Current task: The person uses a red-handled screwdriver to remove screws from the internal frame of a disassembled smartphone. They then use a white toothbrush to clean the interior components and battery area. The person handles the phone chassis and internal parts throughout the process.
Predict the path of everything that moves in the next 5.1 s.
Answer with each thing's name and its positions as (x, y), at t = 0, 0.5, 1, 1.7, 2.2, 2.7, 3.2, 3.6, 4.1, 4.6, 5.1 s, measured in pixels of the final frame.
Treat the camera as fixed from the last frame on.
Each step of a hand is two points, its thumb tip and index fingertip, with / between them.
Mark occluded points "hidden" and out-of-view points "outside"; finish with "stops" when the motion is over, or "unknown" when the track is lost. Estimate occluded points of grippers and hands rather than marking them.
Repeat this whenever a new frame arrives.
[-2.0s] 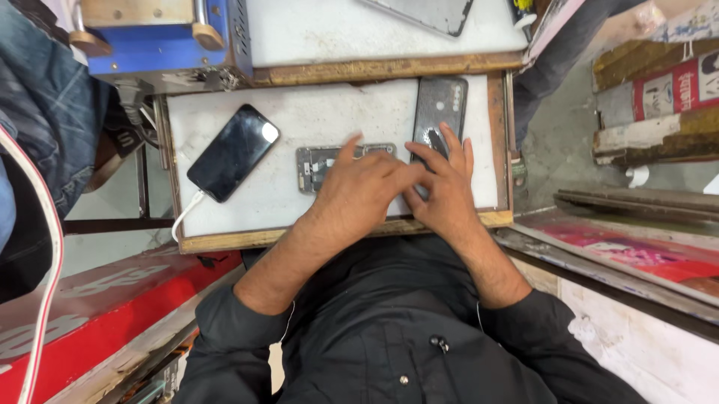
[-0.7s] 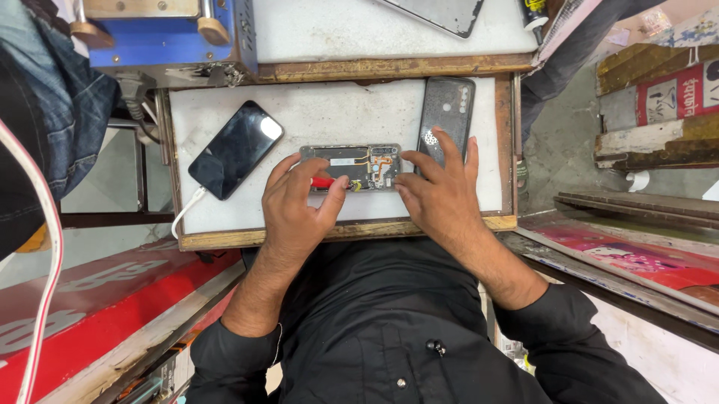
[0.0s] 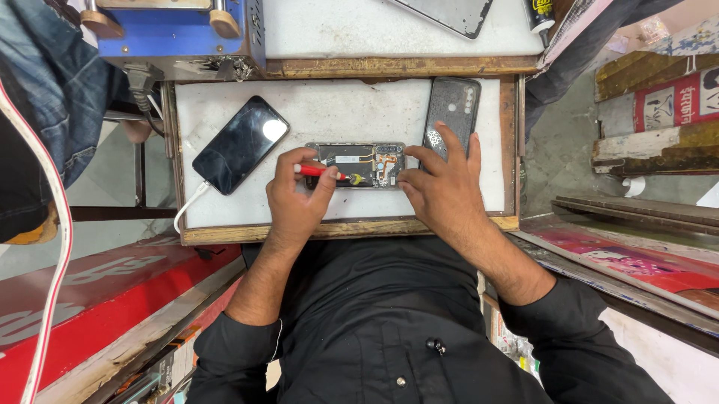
red-handled screwdriver: (322, 172) (311, 167) (309, 165) (311, 163) (302, 161) (303, 157) (307, 158) (312, 157) (370, 160) (393, 171) hidden
left hand: (332, 170)/(313, 152) (321, 164)/(302, 148) (320, 163)/(301, 146) (321, 160)/(302, 142) (314, 158)/(292, 140) (315, 154)/(294, 137) (318, 155)/(297, 137) (324, 155)/(303, 137) (382, 165)/(374, 134) (400, 175)/(403, 146) (417, 205)/(436, 186)
right hand: (404, 189)/(403, 180) (400, 186)/(401, 178) (397, 171)/(398, 159) (407, 170)/(400, 161) (397, 170)/(402, 166) (408, 174)/(402, 160) (409, 170)/(406, 158) (436, 150)/(442, 138) (445, 160)/(436, 157) (421, 185)/(416, 175) (416, 201)/(419, 189)

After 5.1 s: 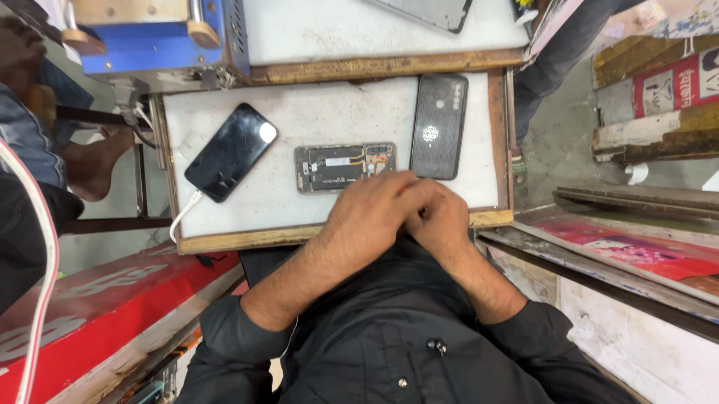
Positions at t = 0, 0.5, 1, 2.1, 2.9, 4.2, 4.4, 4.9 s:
left hand: (405, 206)/(423, 185) (385, 193)/(394, 172) (382, 194)/(395, 170) (385, 190)/(386, 173) (365, 161)/(350, 141) (394, 151)/(391, 127) (390, 158)/(384, 140) (382, 155)/(388, 135)
right hand: (407, 200)/(409, 189) (394, 202)/(395, 191) (389, 197)/(393, 185) (392, 199)/(393, 188) (419, 181)/(420, 168) (385, 211)/(378, 203) stops

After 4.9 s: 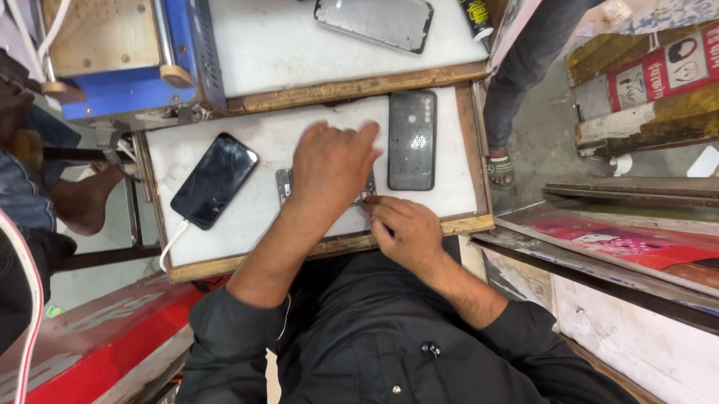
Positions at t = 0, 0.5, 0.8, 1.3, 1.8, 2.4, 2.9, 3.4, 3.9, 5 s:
red-handled screwdriver: hidden hidden (340, 147) (331, 144) (322, 140) (311, 161) (278, 180) (275, 184) (268, 184) (262, 188)
small black motherboard cover plate: (342, 167) (342, 167) (342, 167) (342, 167) (342, 167) (342, 167) (342, 167) (281, 197) (267, 208) (241, 215)
left hand: (372, 154)/(377, 131) (375, 159)/(373, 126) (356, 151)/(340, 122) (367, 162)/(373, 138) (343, 141)/(318, 116) (329, 157)/(307, 136) (289, 172)/(261, 157) (287, 176)/(260, 161) (281, 177)/(253, 162) (275, 180)/(246, 164)
right hand: (376, 216)/(367, 206) (376, 217)/(368, 209) (376, 214)/(368, 205) (373, 213)/(364, 205) (372, 214)/(364, 203) (374, 208)/(369, 199) (362, 208)/(351, 190) (351, 212)/(331, 198) (341, 216)/(317, 200) (334, 213)/(308, 173)

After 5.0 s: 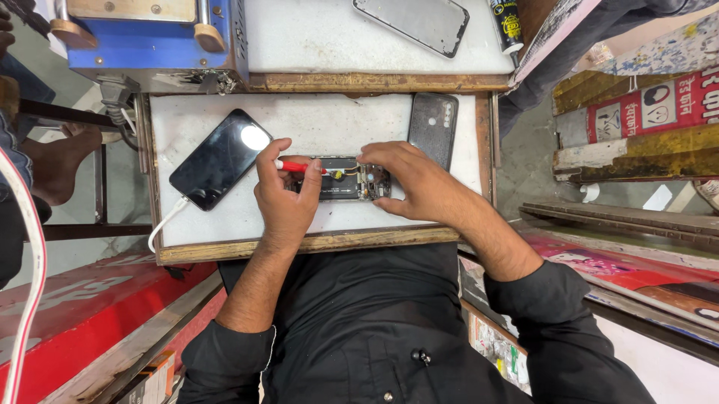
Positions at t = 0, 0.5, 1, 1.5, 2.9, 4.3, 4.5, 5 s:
red-handled screwdriver: (302, 168) (295, 172) (320, 180) (336, 177) (336, 169) (332, 164) (334, 167) (333, 171)
small black motherboard cover plate: (377, 178) (376, 178) (375, 177) (377, 178) (376, 168) (374, 163) (373, 165) (378, 171)
left hand: (316, 162)/(289, 139) (302, 162)/(279, 129) (349, 198)/(346, 176) (362, 199)/(356, 173) (365, 192)/(356, 167) (362, 191)/(354, 164) (363, 190)/(353, 170) (365, 194)/(356, 175)
right hand: (378, 204)/(361, 157) (378, 204)/(362, 157) (373, 202)/(348, 152) (380, 197)/(344, 148) (380, 183)/(369, 177) (375, 168)/(376, 156) (374, 168)/(375, 160) (375, 194)/(359, 151)

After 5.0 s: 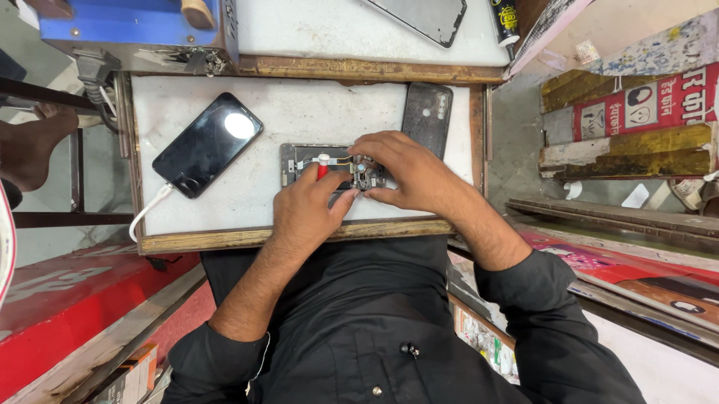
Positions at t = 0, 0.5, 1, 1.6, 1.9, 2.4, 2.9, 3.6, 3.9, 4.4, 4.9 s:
red-handled screwdriver: (322, 172) (320, 171) (326, 165) (341, 150) (336, 137) (234, 165) (250, 178) (266, 146) (274, 144) (299, 150) (296, 148)
small black motherboard cover plate: (371, 172) (368, 173) (372, 168) (382, 167) (411, 154) (416, 142) stops
left hand: (356, 196)/(347, 176) (355, 198)/(341, 174) (353, 193)/(349, 168) (363, 179)/(360, 173) (368, 165)/(368, 147) (276, 174)/(266, 158) (288, 187)/(279, 171) (289, 139)/(242, 109) (296, 135)/(268, 106) (305, 150)/(297, 127) (302, 151)/(295, 132)
right hand: (367, 197)/(351, 151) (365, 198)/(348, 152) (372, 194)/(352, 143) (378, 190)/(365, 136) (405, 179)/(400, 122) (410, 166)/(414, 140) (391, 198)/(391, 195) (322, 238)/(329, 232) (329, 223)/(325, 215) stops

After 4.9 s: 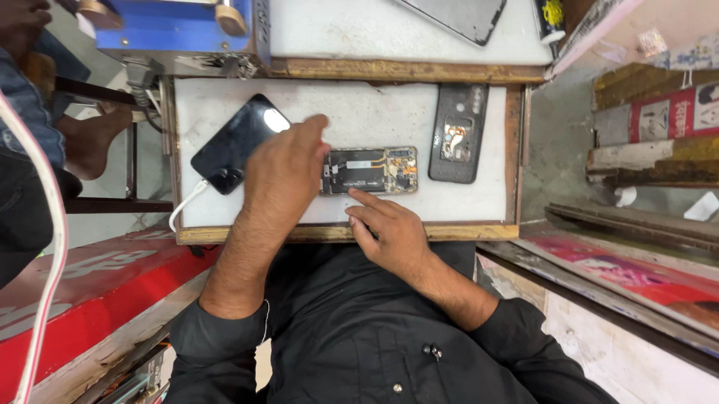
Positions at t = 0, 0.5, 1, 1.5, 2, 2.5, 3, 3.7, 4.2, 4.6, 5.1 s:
red-handled screwdriver: (322, 145) hidden hidden hidden hidden hidden (298, 140) (279, 146) (309, 148) stops
left hand: (328, 147)/(322, 127) (332, 142)/(319, 126) (328, 145)/(322, 120) (326, 149)/(325, 125) (323, 140)/(316, 114) (323, 144)/(321, 118) (318, 135)/(298, 113) (299, 137)/(277, 117) (309, 149)/(308, 126) (318, 147)/(315, 118) (316, 150)/(313, 119)
right hand: (354, 220)/(350, 211) (352, 220)/(348, 213) (356, 268)/(345, 258) unknown

